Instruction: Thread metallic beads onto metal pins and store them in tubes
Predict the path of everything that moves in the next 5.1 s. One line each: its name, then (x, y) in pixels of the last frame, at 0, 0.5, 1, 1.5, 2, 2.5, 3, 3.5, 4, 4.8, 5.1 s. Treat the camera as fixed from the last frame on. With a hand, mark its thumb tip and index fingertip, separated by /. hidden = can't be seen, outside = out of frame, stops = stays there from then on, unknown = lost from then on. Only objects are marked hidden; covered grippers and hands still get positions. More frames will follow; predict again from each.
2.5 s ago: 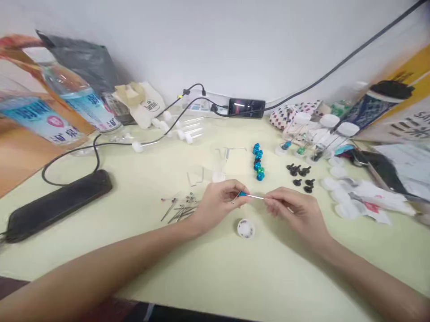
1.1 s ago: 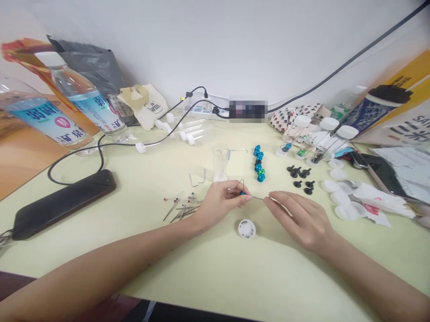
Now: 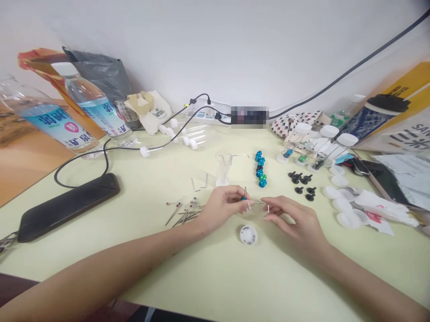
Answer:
right hand: (268, 214)/(262, 205) (273, 211)/(263, 204) (278, 213)/(268, 213) (269, 213)/(262, 203) (272, 213)/(263, 213) (276, 209)/(267, 210) (268, 213)/(263, 203) (271, 209)/(270, 223) (271, 210)/(267, 216) (268, 216)/(262, 207) (268, 219)/(267, 216)

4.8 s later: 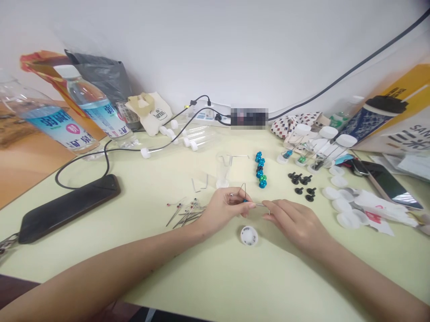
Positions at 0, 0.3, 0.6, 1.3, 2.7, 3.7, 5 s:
blue metallic bead on a metal pin: (245, 201) (247, 204) (249, 211) (247, 207) (252, 201) stops
small silver hex key: (260, 205) (262, 209) (262, 206) (273, 201) hidden hidden hidden
black thumb screw: (298, 191) (298, 191) (298, 191) hidden hidden (260, 207) (268, 210)
right hand: (268, 217)/(262, 208) (269, 220)/(267, 217) (277, 215)/(264, 210) (303, 204)/(285, 201) (302, 190)/(303, 196) (267, 205)/(255, 205) (267, 215)/(267, 212)

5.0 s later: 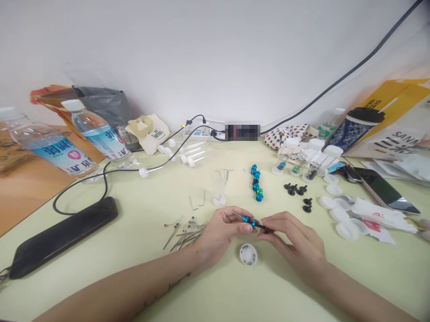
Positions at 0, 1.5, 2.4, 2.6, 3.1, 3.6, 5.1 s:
right hand: (265, 232)/(263, 229) (267, 228)/(266, 229) (268, 228)/(260, 222) (270, 229)/(261, 225) (269, 231)/(259, 226) (265, 231)/(259, 225) (264, 221)/(263, 224)

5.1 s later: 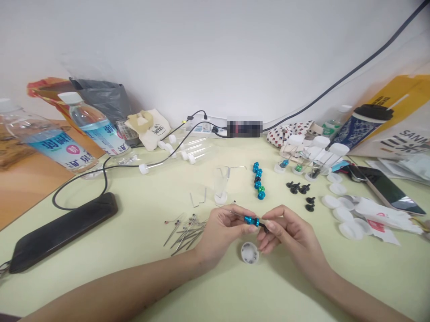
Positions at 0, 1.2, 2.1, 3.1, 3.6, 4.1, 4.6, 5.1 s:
right hand: (267, 220)/(265, 223) (262, 225)/(266, 228) (265, 228)/(264, 213) (266, 225)/(265, 231) (266, 226)/(266, 213) (266, 225)/(261, 221) (266, 229)/(261, 221) (267, 231)/(266, 227)

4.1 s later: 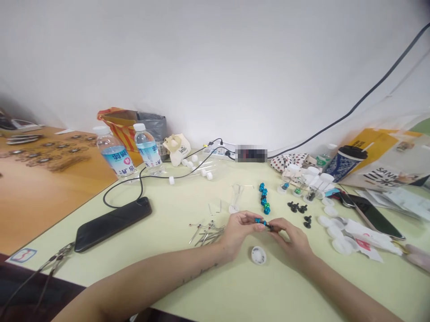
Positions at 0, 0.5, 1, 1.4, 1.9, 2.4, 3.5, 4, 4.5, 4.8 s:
blue metallic bead on a metal pin: (259, 221) (260, 221) (260, 225) (262, 226) (263, 227) (260, 225) (261, 226) (261, 226) (263, 228) (263, 229)
black thumb screw: (269, 225) (271, 226) (271, 229) (273, 230) (274, 234) (271, 230) (271, 232) (272, 234) stops
left hand: (266, 228)/(263, 220) (268, 229)/(264, 221) (269, 232)/(264, 224) (269, 231)/(265, 224) (270, 235)/(267, 225) (268, 232)/(264, 224) (268, 233)/(265, 224) (269, 234)/(266, 225) (271, 237)/(268, 228) (271, 238)/(269, 228)
right hand: (273, 231)/(269, 227) (273, 233)/(269, 228) (274, 234)/(273, 232) (274, 234)/(272, 231) (274, 239)/(272, 235) (274, 233)/(273, 230) (273, 236)/(271, 230) (275, 240)/(274, 232) (274, 237)/(271, 234) (275, 237)/(271, 236)

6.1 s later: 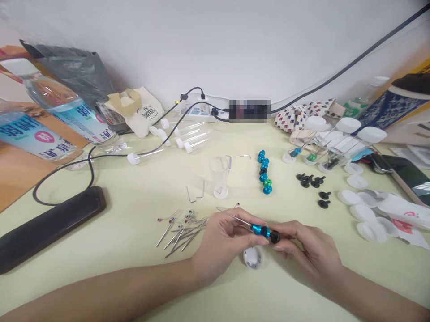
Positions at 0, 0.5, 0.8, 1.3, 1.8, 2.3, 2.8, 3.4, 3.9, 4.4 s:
left hand: (271, 246)/(266, 230) (267, 237)/(262, 223) (268, 239)/(263, 225) (267, 236)/(262, 222) (269, 245)/(264, 228) (268, 239)/(263, 225) stops
right hand: (278, 240)/(272, 237) (275, 234)/(273, 231) (276, 236)/(270, 232) (273, 238)/(271, 229) (274, 239)/(270, 236) (274, 235)/(271, 231) (276, 239)/(267, 228) (279, 236)/(272, 231) (297, 248)/(269, 227) (302, 252)/(268, 234)

